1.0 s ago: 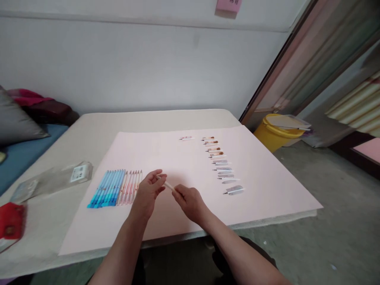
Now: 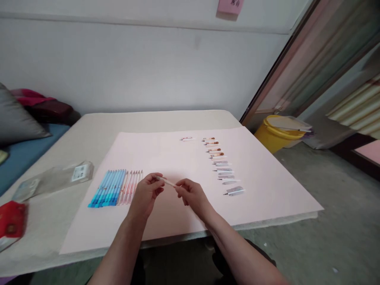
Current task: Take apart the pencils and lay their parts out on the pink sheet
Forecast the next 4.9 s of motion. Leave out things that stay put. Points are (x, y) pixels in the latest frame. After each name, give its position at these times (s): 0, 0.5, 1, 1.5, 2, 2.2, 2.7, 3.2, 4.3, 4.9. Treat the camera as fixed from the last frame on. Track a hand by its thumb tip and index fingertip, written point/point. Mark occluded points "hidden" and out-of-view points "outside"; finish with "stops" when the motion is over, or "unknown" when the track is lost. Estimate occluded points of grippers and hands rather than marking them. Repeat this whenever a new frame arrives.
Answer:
pale pink pencil with orange trim: (170, 183) (172, 179) (173, 179) (178, 174) (181, 173) (182, 173) (180, 174) (178, 175) (175, 174) (173, 180)
left hand: (164, 181)/(162, 176) (160, 176)/(158, 177) (159, 176)/(157, 177) (153, 174)/(152, 175) (152, 175)/(150, 175) (149, 174)/(147, 175) (151, 174)/(149, 175) (153, 175)/(151, 176) (151, 175)/(150, 176) (158, 177)/(158, 178)
right hand: (177, 187)/(177, 189) (186, 180)/(187, 178) (186, 180)/(187, 178) (197, 174)/(198, 171) (200, 172)/(202, 169) (200, 172)/(201, 170) (198, 173)/(200, 171) (199, 174)/(199, 171) (203, 173)/(204, 169) (185, 181)/(186, 179)

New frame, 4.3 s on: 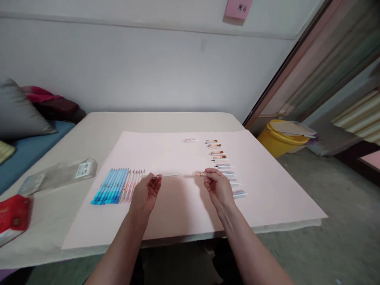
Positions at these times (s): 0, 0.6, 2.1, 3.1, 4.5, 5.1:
pale pink pencil with orange trim: (178, 175) (176, 181) (180, 179) (178, 182) (172, 184) (173, 180)
left hand: (154, 175)/(153, 176) (161, 177)/(160, 178) (169, 180)/(167, 179) (170, 182)/(168, 182) (177, 186)/(176, 186) (173, 183)/(173, 184)
right hand: (206, 174)/(208, 171) (188, 182)/(189, 180) (193, 177)/(194, 176) (192, 178)/(194, 176) (179, 186)/(178, 182) (183, 182)/(182, 177)

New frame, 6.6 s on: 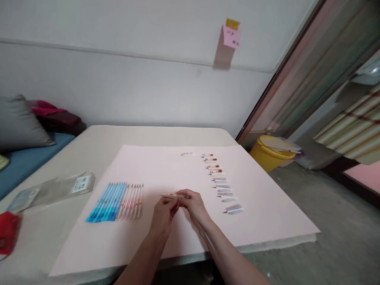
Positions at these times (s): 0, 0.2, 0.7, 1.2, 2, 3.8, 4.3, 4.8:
pale pink pencil with orange trim: (173, 196) (176, 190) (190, 160) stops
pale pink patterned pencil: (140, 201) (140, 201) (140, 201) (140, 201) (140, 201) (146, 194) (155, 193) (165, 190)
left hand: (178, 197)/(175, 198) (176, 196)/(173, 195) (174, 195)/(170, 193) (177, 195)/(174, 193) (175, 196)/(172, 194) (161, 207)/(161, 202) (154, 206)/(159, 201) (166, 202)/(168, 191)
right hand: (177, 199)/(178, 193) (181, 192)/(182, 187) (192, 161)/(192, 159) (193, 159)/(190, 157) (186, 166)/(184, 166) unknown

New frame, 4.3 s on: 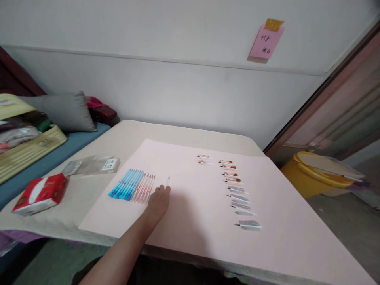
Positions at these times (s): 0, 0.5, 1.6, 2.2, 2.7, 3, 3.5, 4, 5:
pale pink patterned pencil: (167, 185) (177, 184) (175, 184) (176, 184) (180, 183) (181, 184) (182, 185) stops
left hand: (164, 196)/(169, 193) (176, 195)/(179, 185) (172, 179)/(174, 180) (172, 179)/(172, 180) (173, 180)/(172, 180) (173, 180)/(173, 181) (173, 179)/(172, 190) stops

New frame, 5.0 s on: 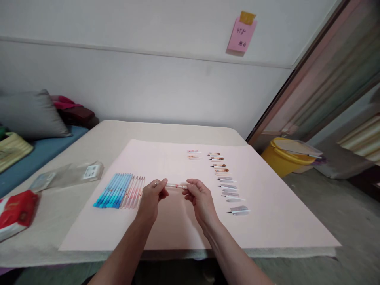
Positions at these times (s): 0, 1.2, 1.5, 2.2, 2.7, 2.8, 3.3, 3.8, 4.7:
pale pink patterned pencil: (175, 186) (175, 184) (177, 184) (191, 176) (180, 184) (180, 184) (178, 183) (178, 185) (177, 187)
left hand: (166, 181)/(165, 192) (165, 181)/(165, 192) (163, 180)/(164, 191) (163, 180)/(164, 189) (172, 183)/(173, 192) (171, 183)/(172, 191) (165, 182)/(165, 185) (173, 184)/(174, 187) (179, 189)/(179, 192)
right hand: (189, 184)/(189, 181) (188, 184)/(190, 181) (194, 181)/(195, 178) (207, 175)/(209, 173) (194, 181)/(195, 178) (193, 182)/(194, 178) (204, 176)/(204, 175) (189, 184)/(189, 183) (183, 188)/(183, 187)

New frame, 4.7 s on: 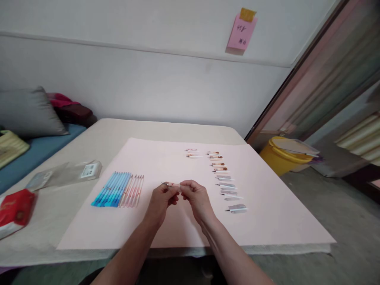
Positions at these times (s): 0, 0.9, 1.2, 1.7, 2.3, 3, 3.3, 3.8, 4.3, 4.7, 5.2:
pale pink patterned pencil: (176, 185) (177, 185) (177, 186) (178, 185) (194, 163) stops
left hand: (178, 187)/(178, 191) (175, 184)/(177, 188) (175, 184)/(176, 188) (176, 184)/(177, 186) (167, 179)/(168, 181) (171, 181)/(170, 184) (168, 181)/(169, 184) (167, 181)/(168, 184) (168, 184)/(170, 187) (171, 197)/(172, 197) (157, 197)/(155, 193)
right hand: (182, 187)/(182, 186) (181, 188)/(182, 184) (181, 186)/(182, 184) (182, 183)/(184, 184) (197, 161)/(200, 163) (196, 158)/(197, 159) (199, 162)/(198, 161) (193, 170)/(191, 168) (188, 185)/(188, 178) (184, 196)/(183, 189) (186, 207)/(186, 202)

